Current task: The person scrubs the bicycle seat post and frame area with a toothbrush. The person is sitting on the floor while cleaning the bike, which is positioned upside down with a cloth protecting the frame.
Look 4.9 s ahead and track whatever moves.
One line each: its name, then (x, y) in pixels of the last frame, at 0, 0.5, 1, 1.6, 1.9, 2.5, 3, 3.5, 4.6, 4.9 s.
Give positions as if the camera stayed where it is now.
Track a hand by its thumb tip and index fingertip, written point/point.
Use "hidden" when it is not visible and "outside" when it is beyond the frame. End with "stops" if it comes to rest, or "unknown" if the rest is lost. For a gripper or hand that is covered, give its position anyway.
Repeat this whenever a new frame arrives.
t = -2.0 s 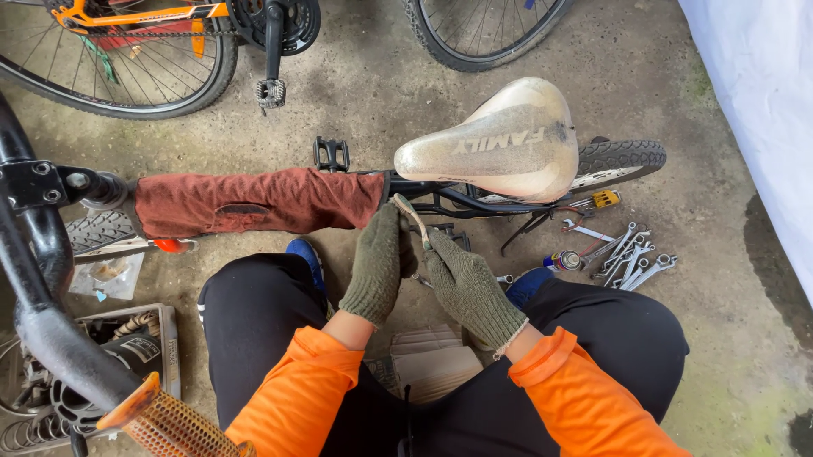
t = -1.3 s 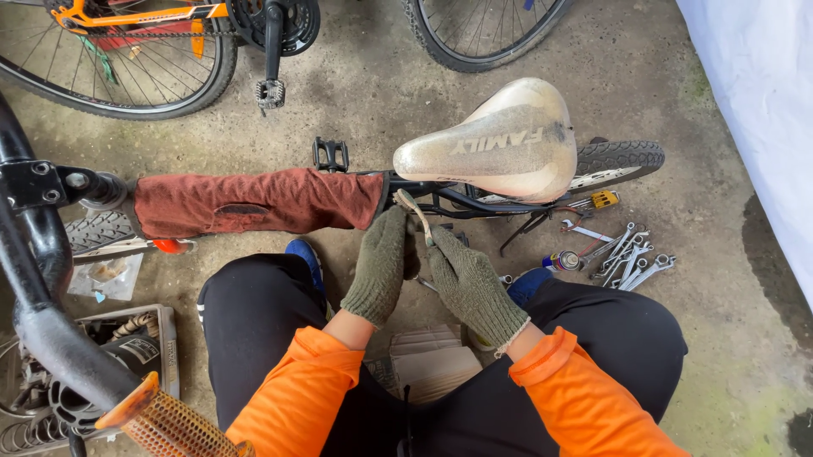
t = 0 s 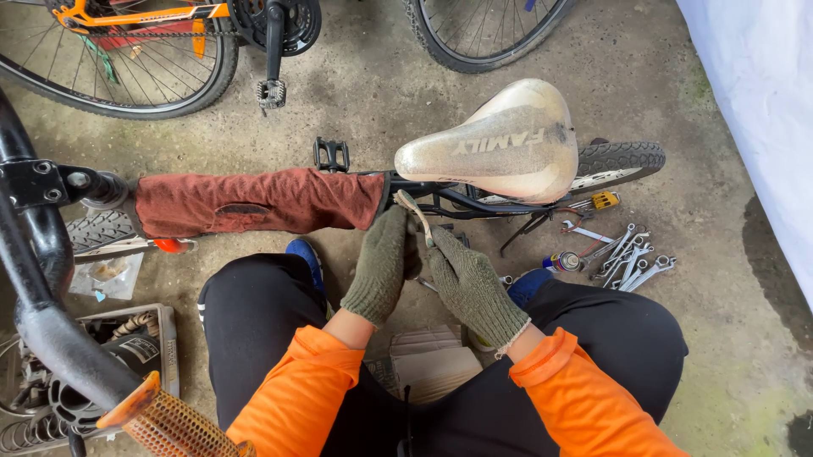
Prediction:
left hand: (403, 216)/(414, 232) (399, 216)/(408, 228) (402, 215)/(408, 223) (397, 214)/(413, 229) (391, 209)/(403, 227) (404, 219)/(414, 232) (396, 214)/(406, 221) (409, 211)/(416, 221) (398, 208)/(401, 208) (396, 200)/(387, 219)
right hand: (435, 246)/(434, 233) (423, 253)/(422, 242) (435, 246)/(432, 230) (427, 241)/(428, 233) (416, 257)/(417, 245) (426, 261)/(423, 241) (416, 256)/(424, 252) (437, 253)/(434, 232) (439, 264)/(435, 247) (438, 272)/(431, 256)

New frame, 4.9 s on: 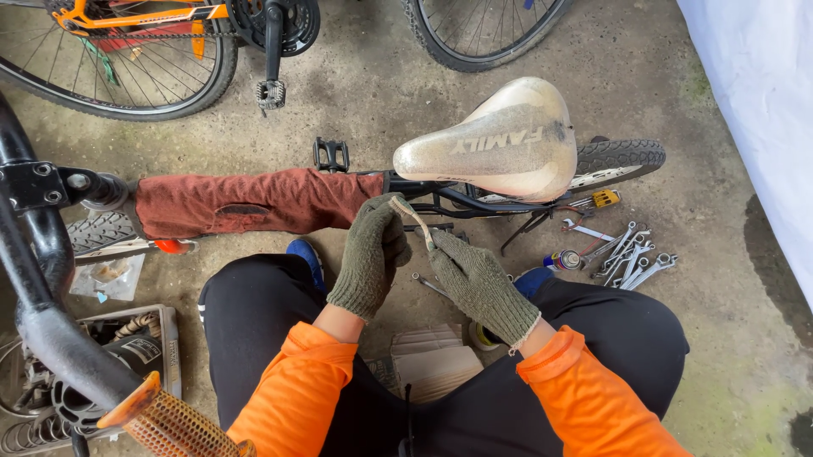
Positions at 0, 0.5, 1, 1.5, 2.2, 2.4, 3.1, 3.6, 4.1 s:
right hand: (438, 270)/(432, 253) (437, 266)/(432, 249) (437, 263)/(432, 246) (437, 256)/(430, 232) (435, 267)/(430, 248) (436, 256)/(432, 233) (439, 259)/(435, 243) (428, 257)/(429, 229) (437, 257)/(423, 229)

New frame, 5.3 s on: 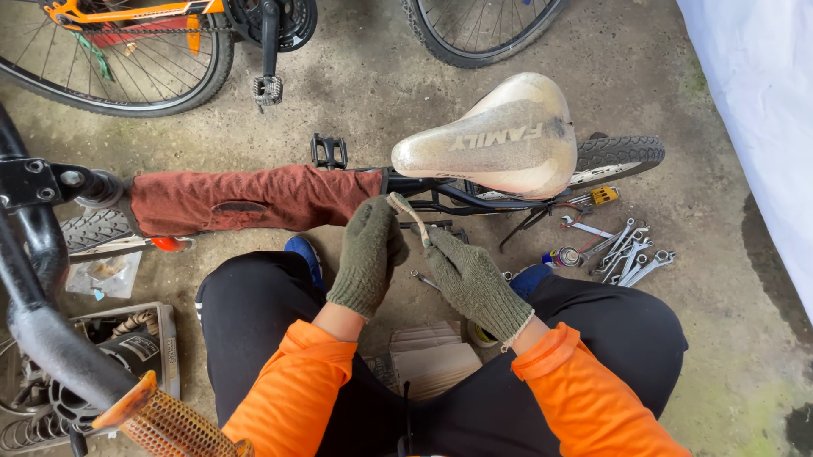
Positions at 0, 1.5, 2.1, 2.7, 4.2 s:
left hand: (386, 201)/(382, 215) (399, 205)/(399, 220) (392, 200)/(394, 213) stops

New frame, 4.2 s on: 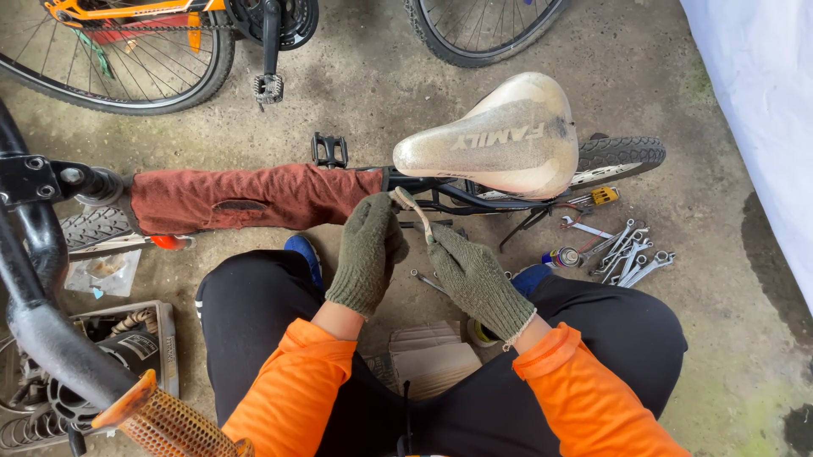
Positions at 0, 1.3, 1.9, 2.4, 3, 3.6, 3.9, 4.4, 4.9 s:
worn toothbrush: (423, 216) (424, 214) (423, 218) (424, 216) (427, 213) (424, 219) (442, 203) (428, 216) (429, 216)
small metal bolt: hidden hidden (384, 197) (399, 204) (398, 203) (403, 205) stops
left hand: (388, 197)/(388, 213) (402, 206)/(399, 225) (373, 188)/(391, 213) (398, 203)/(402, 226) (393, 197)/(399, 225) (393, 205)/(404, 227) (407, 208)/(412, 229) (403, 202)/(406, 228) (409, 211)/(412, 228)
right hand: (434, 260)/(428, 239) (428, 251)/(427, 231) (434, 252)/(428, 229) (437, 250)/(432, 225) (438, 250)/(434, 227) (439, 252)/(434, 226) (452, 239)/(452, 214) (441, 245)/(430, 230) (425, 258)/(433, 218)

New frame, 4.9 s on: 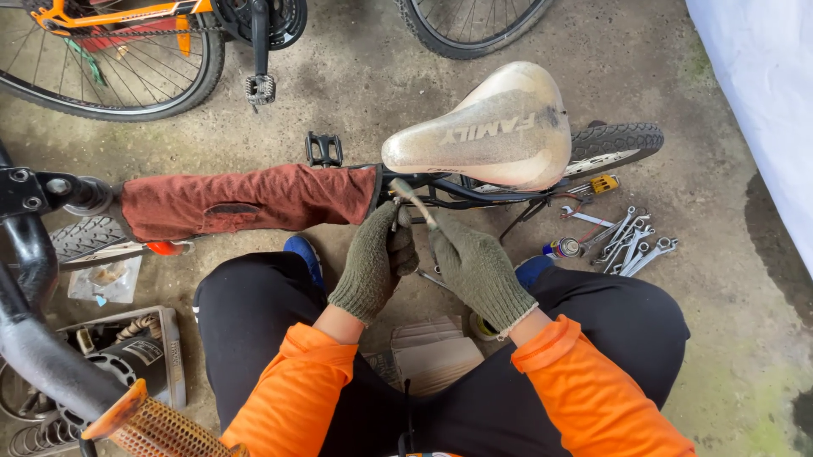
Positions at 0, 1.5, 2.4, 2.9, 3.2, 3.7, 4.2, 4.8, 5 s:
worn toothbrush: (423, 209) (455, 205) (421, 215) (418, 215) (424, 209) (419, 214) (420, 214) (427, 210) (449, 197)
small metal bolt: (396, 201) (436, 223) (402, 190) (386, 184) (392, 186) (402, 187) (401, 189) (395, 194) (408, 194)
left hand: (401, 206)/(404, 223) (424, 220)/(436, 218) (388, 199)/(397, 207) (389, 196)/(392, 206) (392, 203)/(408, 208) (394, 207)/(405, 214) (391, 207)/(398, 219) (393, 206)/(409, 219) (398, 209)/(411, 224)
right hand: (419, 252)/(427, 212) (450, 232)/(450, 215) (441, 244)/(434, 231) (437, 245)/(431, 230) (442, 238)/(436, 223) (439, 243)/(433, 228) (442, 242)/(436, 232) (447, 234)/(445, 219) (462, 222)/(458, 207)

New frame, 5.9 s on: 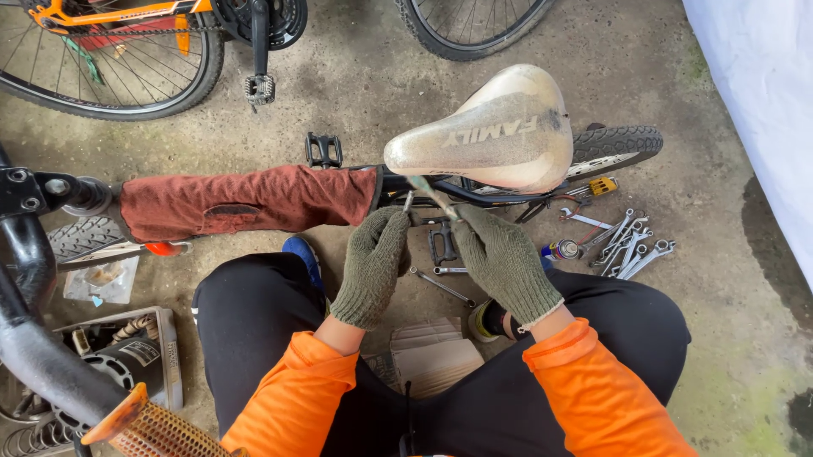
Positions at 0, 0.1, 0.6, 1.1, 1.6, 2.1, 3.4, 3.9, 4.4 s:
worn toothbrush: (441, 203) (434, 212) (438, 211) (432, 220) (428, 222) (432, 218) (439, 210) (441, 207) (455, 199)
small metal bolt: (408, 202) (411, 203) (405, 201) (413, 198) (393, 193) (402, 193) (408, 193) (406, 201) (411, 206)
left hand: (402, 216)/(416, 222) (411, 216)/(422, 219) (406, 215)/(414, 213) (413, 217)/(416, 227) (395, 203)/(401, 218) (402, 209)/(405, 220) (402, 210)/(416, 221) (401, 213)/(410, 226) (412, 218)/(391, 242)
right hand: (444, 232)/(456, 196) (450, 229)/(451, 200) (459, 234)/(456, 212) (459, 244)/(450, 220) (456, 245)/(448, 224) (456, 239)/(450, 215) (464, 232)/(462, 212) (462, 233)/(458, 213) (472, 223)/(473, 203)

